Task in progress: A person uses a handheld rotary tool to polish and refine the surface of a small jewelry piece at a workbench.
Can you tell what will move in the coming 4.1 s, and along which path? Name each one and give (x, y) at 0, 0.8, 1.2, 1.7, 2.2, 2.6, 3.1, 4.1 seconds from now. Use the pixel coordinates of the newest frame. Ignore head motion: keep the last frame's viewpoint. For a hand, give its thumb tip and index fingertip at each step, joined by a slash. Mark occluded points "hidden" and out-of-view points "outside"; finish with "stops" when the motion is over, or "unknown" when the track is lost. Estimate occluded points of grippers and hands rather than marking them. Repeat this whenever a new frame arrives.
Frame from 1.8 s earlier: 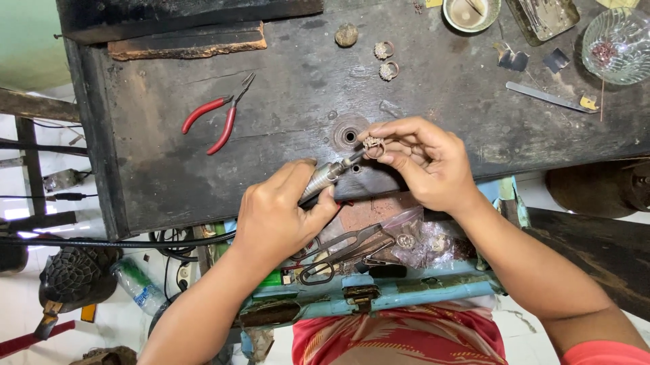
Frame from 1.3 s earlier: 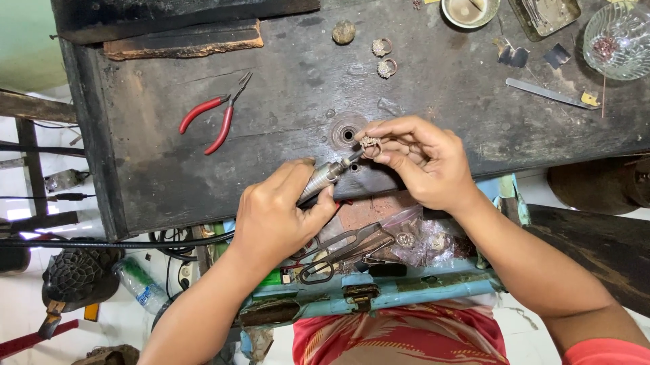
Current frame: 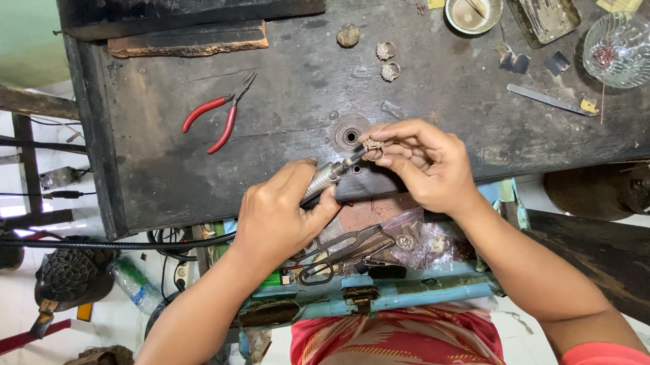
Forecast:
right hand: (380, 158)/(376, 136) (378, 157)/(377, 134) (378, 158)/(378, 135) (377, 160)/(377, 137) (378, 158)/(377, 136) (378, 158)/(377, 129) (382, 144)/(376, 137) (376, 158)/(376, 135)

